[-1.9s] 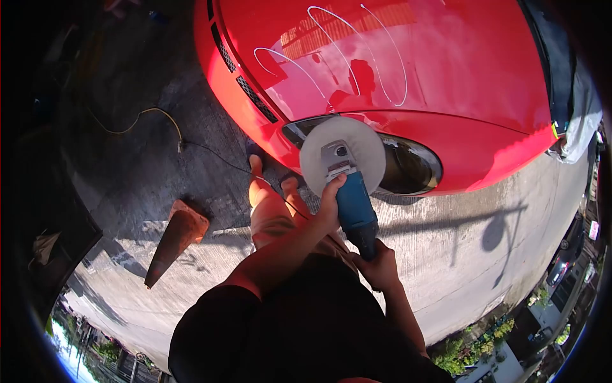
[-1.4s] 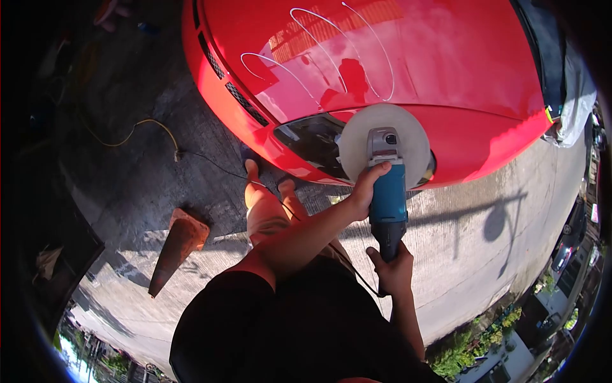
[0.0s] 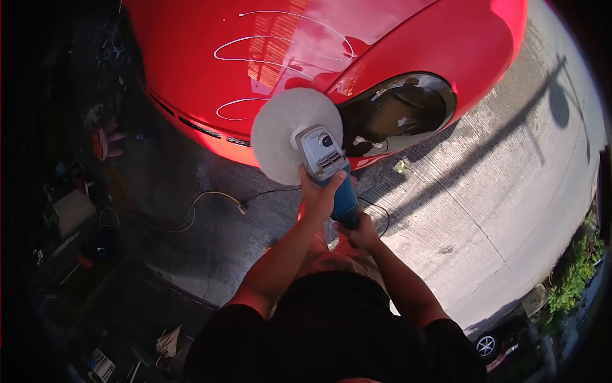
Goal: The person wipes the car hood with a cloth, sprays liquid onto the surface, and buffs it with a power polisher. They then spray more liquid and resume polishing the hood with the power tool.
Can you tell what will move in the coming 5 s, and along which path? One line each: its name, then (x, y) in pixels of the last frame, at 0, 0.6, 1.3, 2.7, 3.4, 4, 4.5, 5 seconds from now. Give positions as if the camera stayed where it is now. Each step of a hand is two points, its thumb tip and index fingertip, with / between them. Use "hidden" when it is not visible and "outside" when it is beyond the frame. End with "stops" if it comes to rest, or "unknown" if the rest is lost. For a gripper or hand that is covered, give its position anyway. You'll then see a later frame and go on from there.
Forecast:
teal power polisher with white pad: (320, 159) (302, 149) (324, 175) (357, 165) (356, 157) (360, 155) (336, 195) (286, 227)
left hand: (341, 171)/(320, 160) (327, 169)/(300, 152) (327, 184)/(333, 175) (340, 170)/(364, 159) (340, 164)/(364, 154) (350, 159)/(364, 149) (323, 202)/(346, 192) (271, 240)/(293, 216)
right hand: (335, 226)/(340, 214) (305, 210)/(308, 202) (329, 241)/(340, 231) (379, 234)/(397, 227) (385, 226)/(403, 219) (390, 227)/(409, 219) (375, 236)/(387, 213) (351, 78)/(358, 66)

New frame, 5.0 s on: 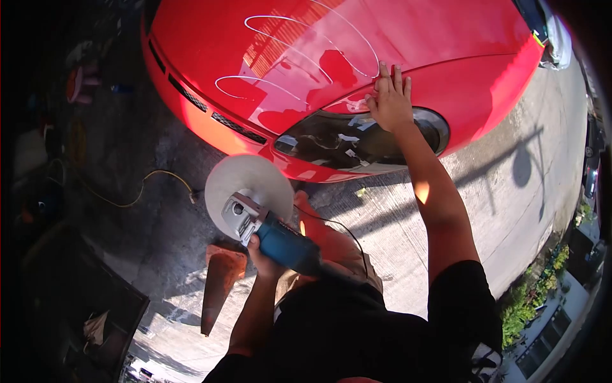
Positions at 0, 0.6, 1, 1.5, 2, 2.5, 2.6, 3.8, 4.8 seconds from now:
teal power polisher with white pad: (267, 225) (257, 224) (255, 216) (243, 217) (216, 212) (235, 199) (264, 190) (354, 183) (349, 174)
left hand: (249, 236)/(274, 215) (241, 231)/(265, 214) (238, 223)/(261, 206) (223, 219)/(252, 209) (198, 213)/(221, 201) (215, 205)/(245, 193) (243, 202)/(272, 190) (351, 179)/(360, 178) (340, 168)/(356, 170)
right hand: (369, 95)/(379, 87) (329, 142)/(333, 134) (358, 121)/(364, 111) (381, 88)/(381, 70) (338, 146)/(339, 132) (328, 148)/(337, 139) (314, 147)/(314, 146) (353, 262)/(358, 258) (364, 254)/(370, 254)

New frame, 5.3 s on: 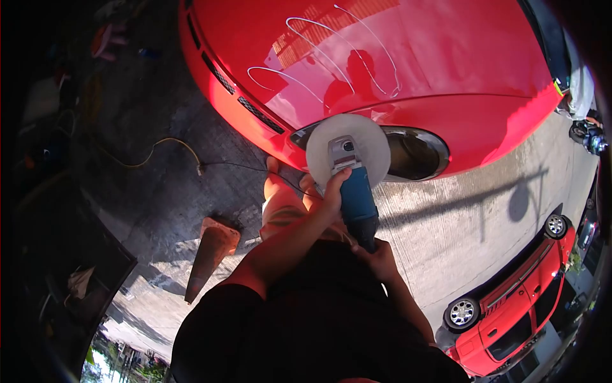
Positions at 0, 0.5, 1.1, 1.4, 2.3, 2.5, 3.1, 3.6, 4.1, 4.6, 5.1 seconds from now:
teal power polisher with white pad: (353, 176) (358, 175) (352, 175) (379, 170) (354, 172) (366, 176) (369, 172) (399, 166) (357, 172) (351, 174) (379, 173)
left hand: (347, 169)/(360, 174) (352, 168)/(365, 174) (345, 169)/(361, 175) (372, 163)/(385, 171) (345, 166)/(361, 171) (358, 169)/(370, 173) (366, 163)/(377, 169) (394, 156)/(408, 166) (345, 165)/(365, 172) (340, 165)/(362, 173) (368, 161)/(387, 170)
right hand: (352, 248)/(358, 248) (355, 248)/(361, 250) (355, 248)/(363, 247) (367, 243)/(373, 244) (356, 246)/(363, 245) (363, 249)/(369, 248) (368, 246)/(373, 248) (386, 242)/(391, 247) (361, 249)/(369, 248) (357, 248)/(367, 249) (375, 249)/(381, 251)

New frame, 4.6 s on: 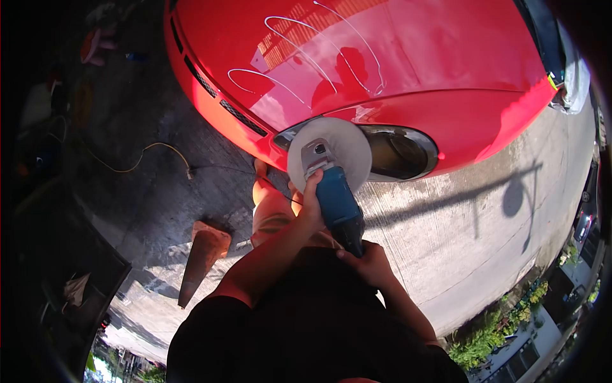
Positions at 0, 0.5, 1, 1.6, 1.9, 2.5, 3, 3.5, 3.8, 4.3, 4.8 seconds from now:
teal power polisher with white pad: (333, 177) (362, 175) (366, 170) (343, 174) (351, 172) (326, 175) (326, 174) (361, 169) (343, 174) (380, 168) (321, 199)
left hand: (321, 168)/(345, 175) (350, 164)/(371, 172) (355, 159)/(377, 168) (331, 166)/(352, 172) (338, 164)/(358, 170) (316, 167)/(337, 171) (313, 166)/(335, 171) (352, 158)/(367, 166) (331, 164)/(352, 171) (365, 150)/(390, 162) (306, 187)/(329, 192)
right hand: (341, 254)/(352, 254) (359, 255)/(366, 256) (362, 250)/(370, 255) (349, 253)/(360, 255) (357, 253)/(364, 254) (340, 249)/(349, 249) (338, 250)/(348, 247) (362, 247)/(368, 254) (351, 252)/(360, 253) (377, 248)/(388, 256) (341, 267)/(351, 263)

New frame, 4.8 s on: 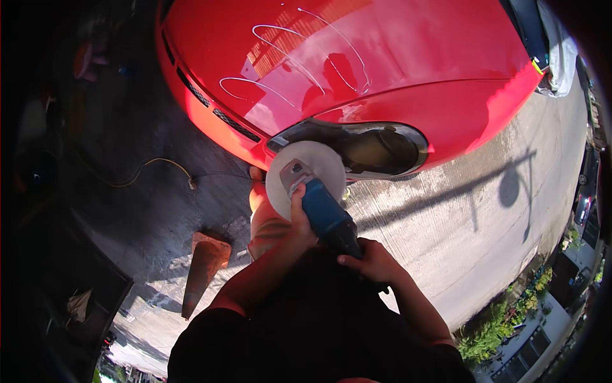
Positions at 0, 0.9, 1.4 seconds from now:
teal power polisher with white pad: (316, 196) (310, 140) (320, 137)
left hand: (301, 185)/(323, 190) (332, 168)/(313, 143) (337, 168)/(320, 141)
right hand: (339, 261)/(349, 257) (285, 207)/(285, 202) (282, 200)/(285, 194)

